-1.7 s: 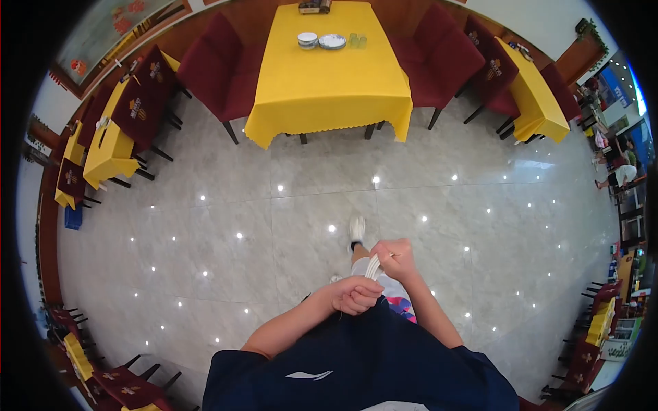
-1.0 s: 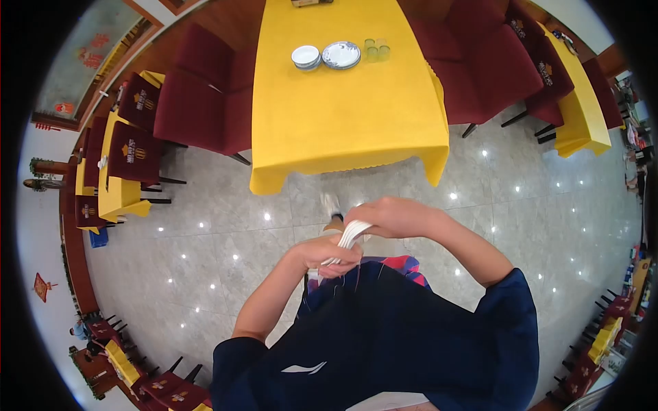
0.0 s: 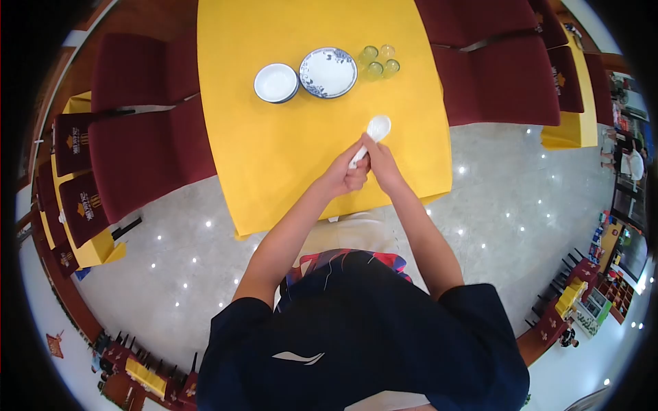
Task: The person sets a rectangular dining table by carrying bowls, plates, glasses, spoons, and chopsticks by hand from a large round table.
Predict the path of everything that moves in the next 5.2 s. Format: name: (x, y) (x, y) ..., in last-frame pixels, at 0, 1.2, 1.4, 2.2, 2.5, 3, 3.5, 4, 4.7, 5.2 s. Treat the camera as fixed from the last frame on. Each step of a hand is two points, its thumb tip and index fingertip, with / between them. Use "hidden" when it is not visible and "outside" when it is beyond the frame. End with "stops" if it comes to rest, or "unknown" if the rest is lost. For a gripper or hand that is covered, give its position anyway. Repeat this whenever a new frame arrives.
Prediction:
stack of white ceramic spoons: (372, 136) (361, 76) (360, 76) (357, 79) (357, 82) (357, 82) (357, 82) hidden hidden hidden
left hand: (359, 139)/(355, 165) (309, 158)/(314, 177) (309, 158)/(313, 177) (309, 160)/(313, 178) (311, 160)/(314, 178) (314, 171)/(316, 181) (380, 279)/(364, 284) (403, 328)/(394, 326) (409, 385)/(408, 382) (401, 393)/(401, 390)
right hand: (365, 134)/(359, 152) (355, 74)/(361, 91) (354, 73)/(361, 91) (357, 80)/(361, 92) (381, 149)/(385, 150) (367, 316)/(363, 316) (301, 335)/(300, 332) (338, 370)/(338, 366) (330, 378)/(330, 375) (334, 395)/(334, 394)

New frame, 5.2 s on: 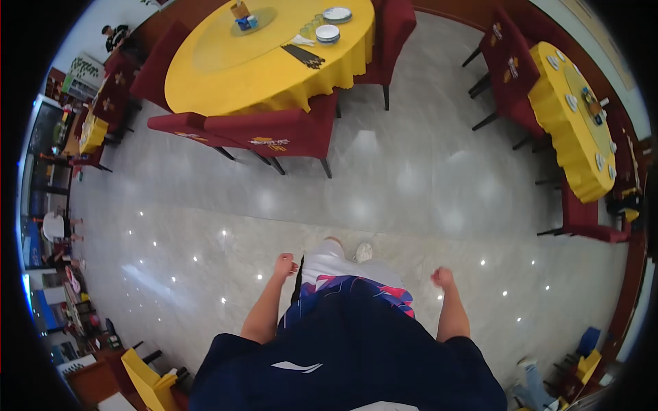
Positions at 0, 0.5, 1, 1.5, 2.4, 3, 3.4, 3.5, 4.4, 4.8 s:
bundle of black chopsticks: (298, 57) (298, 57) (298, 57) (296, 55) (292, 57) (318, 33) (321, 56) (322, 59) (304, 73) (287, 67)
left hand: (293, 254)/(293, 255) (282, 192)/(288, 193) (254, 67)/(256, 68) (306, 53)/(295, 55) (299, 53)/(302, 56) (326, 28)/(329, 28) (335, 52)/(336, 52) (336, 55)/(337, 55) (313, 64)/(316, 62) (292, 57)/(295, 57)
right hand: (433, 271)/(432, 273) (362, 114)/(363, 118) (347, 72)/(349, 76) (371, 47)/(372, 51) (377, 45)/(379, 49) (317, 26)/(319, 31) (320, 52)/(322, 55) (320, 55)/(323, 59) (318, 61)/(323, 66) (317, 67)/(325, 66)

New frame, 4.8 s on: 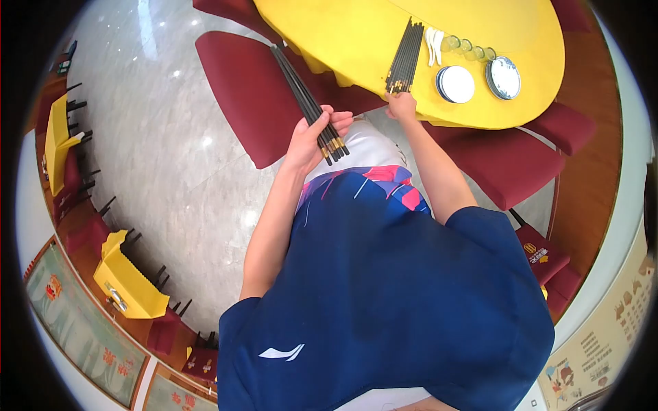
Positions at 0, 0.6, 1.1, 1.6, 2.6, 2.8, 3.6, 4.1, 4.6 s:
bundle of black chopsticks: (311, 107) (363, 56) (346, 74) (330, 101) (336, 113) (339, 111) (346, 103) (350, 92) (366, 83)
single black chopstick: hidden hidden hidden hidden hidden hidden (376, 46) (361, 81) hidden
left hand: (326, 111)/(335, 108) (368, 67)/(374, 63) (351, 82)/(358, 77) (344, 106)/(352, 97) (353, 117)/(358, 103) unknown
right hand: (385, 94)/(391, 104) (388, 93)/(395, 104) (387, 74)/(395, 74) (391, 67)/(397, 69) (388, 67)/(397, 65) (381, 67)/(392, 64) (372, 62)/(379, 66) (374, 122)/(379, 124) (382, 117)/(385, 121)

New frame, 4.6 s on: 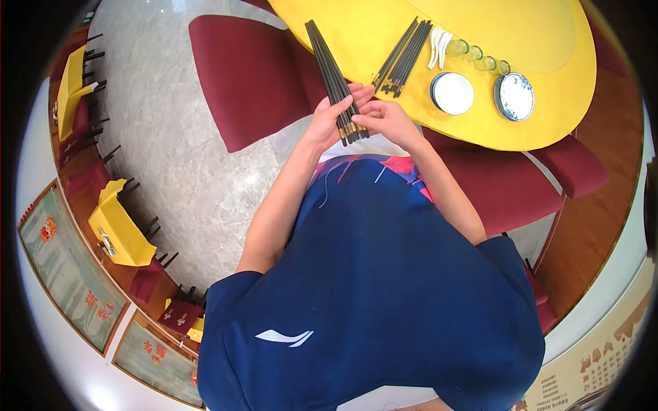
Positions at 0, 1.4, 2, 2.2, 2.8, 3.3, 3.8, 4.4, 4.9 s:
bundle of black chopsticks: (336, 84) (325, 95) (353, 101) (372, 100) (291, 147) (190, 249) (169, 270) (157, 288) (146, 291)
single black chopstick: hidden (418, 57) (417, 83) (395, 104) hidden hidden hidden hidden hidden
left hand: (351, 95)/(360, 85) (340, 105)/(346, 98) (364, 116)/(370, 110) (380, 121)/(386, 112) (304, 174)/(312, 163) (211, 258)/(213, 247) (180, 269)/(180, 261) (159, 279)/(164, 282) (149, 286)/(154, 288)
right hand: (355, 117)/(360, 121) (401, 86)/(409, 91) (400, 112)/(402, 123) (387, 134)/(391, 143) (306, 186)/(320, 182) (147, 237)/(155, 231) (152, 275)/(160, 272) (149, 295)/(153, 297) (139, 292)/(143, 295)

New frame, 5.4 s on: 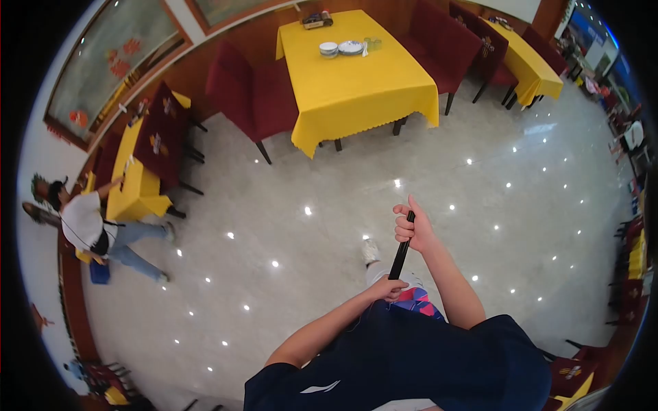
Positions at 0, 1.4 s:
bundle of black chopsticks: (400, 257) (341, 63)
left hand: (407, 284)/(392, 289) (350, 70)/(346, 73)
right hand: (408, 200)/(398, 213) (341, 70)/(341, 77)

